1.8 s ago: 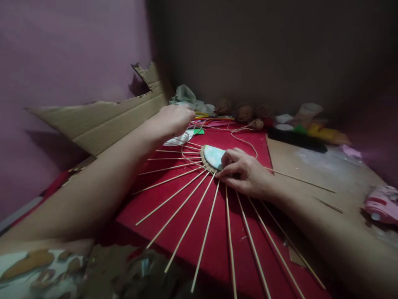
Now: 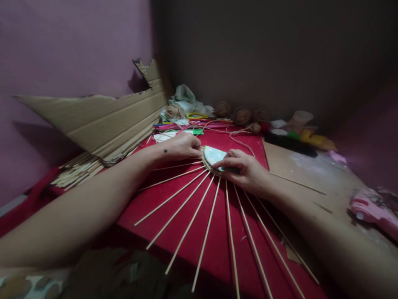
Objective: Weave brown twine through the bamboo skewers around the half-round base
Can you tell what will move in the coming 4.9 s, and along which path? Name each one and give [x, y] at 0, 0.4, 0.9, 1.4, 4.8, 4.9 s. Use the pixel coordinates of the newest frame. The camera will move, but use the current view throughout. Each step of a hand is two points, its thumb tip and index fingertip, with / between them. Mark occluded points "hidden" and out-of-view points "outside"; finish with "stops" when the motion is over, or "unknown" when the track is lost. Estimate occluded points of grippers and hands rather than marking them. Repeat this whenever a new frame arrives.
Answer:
half-round base with bamboo skewers: [216, 161] [215, 160] [214, 159] [214, 158] [226, 168] [227, 168]
brown twine strand: [201, 149] [201, 149] [200, 150] [194, 158] [171, 162] [181, 153]
left hand: [203, 156]/[195, 158] [202, 155]/[196, 157] [200, 155]/[194, 157] [189, 158]/[181, 158] [141, 149]/[146, 155] [162, 129]/[160, 136]
right hand: [221, 171]/[213, 168] [219, 173]/[209, 172] [218, 173]/[207, 171] [218, 174]/[206, 171] [208, 179]/[211, 185] [210, 181]/[213, 187]

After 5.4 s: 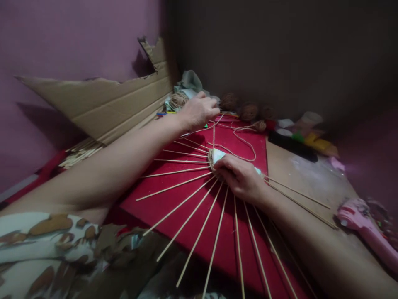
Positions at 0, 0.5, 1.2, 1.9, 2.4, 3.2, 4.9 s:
half-round base with bamboo skewers: [226, 166] [226, 165] [216, 160] [214, 157] [217, 160] stops
brown twine strand: [214, 133] [207, 133] [196, 134] [185, 134] [200, 151] [199, 151] [157, 159]
left hand: [214, 114]/[212, 117] [206, 115]/[201, 117] unknown
right hand: [221, 169]/[217, 173] [223, 168]/[220, 165] [202, 161]/[205, 143] [216, 153]/[210, 153] [220, 155]/[211, 154] [210, 166]/[200, 164] [207, 171]/[201, 169]

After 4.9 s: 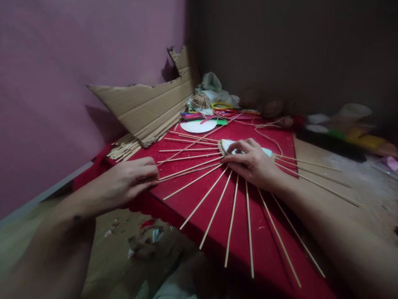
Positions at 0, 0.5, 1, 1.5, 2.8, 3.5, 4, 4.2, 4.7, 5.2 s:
half-round base with bamboo skewers: [239, 154] [240, 155] [241, 154] [242, 154] [240, 152] [237, 151] [238, 151] [235, 151] [241, 137] [238, 143]
brown twine strand: [182, 150] [183, 151] [185, 155] [195, 156] [220, 145] [217, 138] [219, 132] [218, 128] [225, 121] [225, 123]
left hand: [158, 180]/[153, 186] [158, 180]/[152, 183] [157, 182]/[153, 187] [189, 143]/[189, 144] [219, 145]/[219, 147] [217, 141]/[213, 141] [219, 141]/[213, 140] [217, 141]/[211, 140] [219, 131]/[214, 132] [217, 143]/[212, 143]
right hand: [228, 164]/[221, 162] [228, 163]/[222, 163] [228, 163]/[222, 162] [228, 164]/[221, 163] [229, 162]/[220, 160] [229, 159]/[219, 153] [221, 158]/[225, 138] [218, 150]/[224, 131] [227, 139]/[225, 131] [228, 147]/[222, 142]

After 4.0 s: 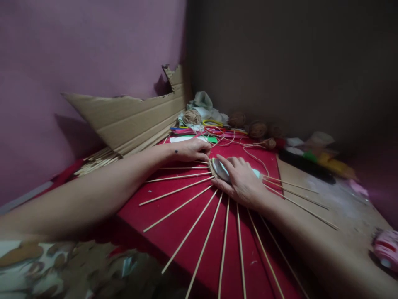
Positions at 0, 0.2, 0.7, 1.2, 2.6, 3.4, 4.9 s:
half-round base with bamboo skewers: [229, 172] [226, 171] [232, 157] [229, 163] [222, 161] [222, 164] [227, 163]
brown twine strand: [210, 151] [209, 147] [217, 140] [216, 143] [210, 146] [208, 148] [178, 161]
left hand: [210, 160]/[204, 159] [208, 160]/[201, 158] [210, 150]/[206, 150] [208, 162]/[202, 161] [199, 154]/[196, 155] [201, 161]/[196, 160] [157, 192]/[154, 196]
right hand: [212, 179]/[216, 157] [209, 170]/[215, 150] [218, 159]/[216, 150] [219, 167]/[213, 161] [215, 166]/[212, 154] [215, 161]/[208, 160] [208, 171]/[207, 174]

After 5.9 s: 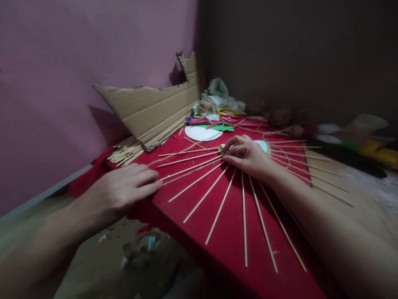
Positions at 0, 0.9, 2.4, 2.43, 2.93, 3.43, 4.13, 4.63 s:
brown twine strand: hidden [197, 131] [213, 144] [213, 144] [212, 141] [187, 135] [177, 140] [187, 146]
right hand: [223, 158]/[223, 162] [224, 159]/[223, 162] [225, 154]/[219, 151] [224, 154]/[219, 150] [220, 155]/[213, 152] stops

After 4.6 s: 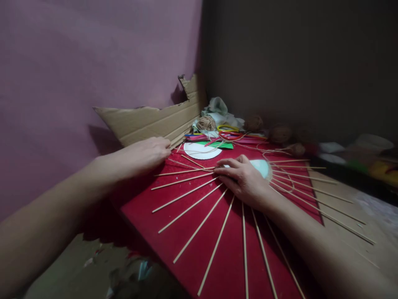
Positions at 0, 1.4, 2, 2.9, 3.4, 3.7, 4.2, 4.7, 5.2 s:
brown twine strand: [185, 164] [229, 143] [210, 141] [214, 156] [211, 157] [210, 171] [185, 161] [174, 165] [173, 166]
left hand: [169, 156]/[167, 163] [228, 132]/[241, 125] [198, 136]/[200, 134] [217, 174]/[215, 178] [211, 179]/[210, 184] [205, 182]/[204, 186] [181, 184]/[186, 186] [160, 181]/[165, 185] [151, 185]/[157, 174]
right hand: [218, 177]/[211, 174] [219, 174]/[215, 176] [230, 166]/[227, 172] [239, 165]/[234, 178] [232, 172]/[231, 183] [221, 177]/[212, 177] [201, 192]/[198, 167] [204, 188]/[200, 166] [204, 187]/[199, 169]

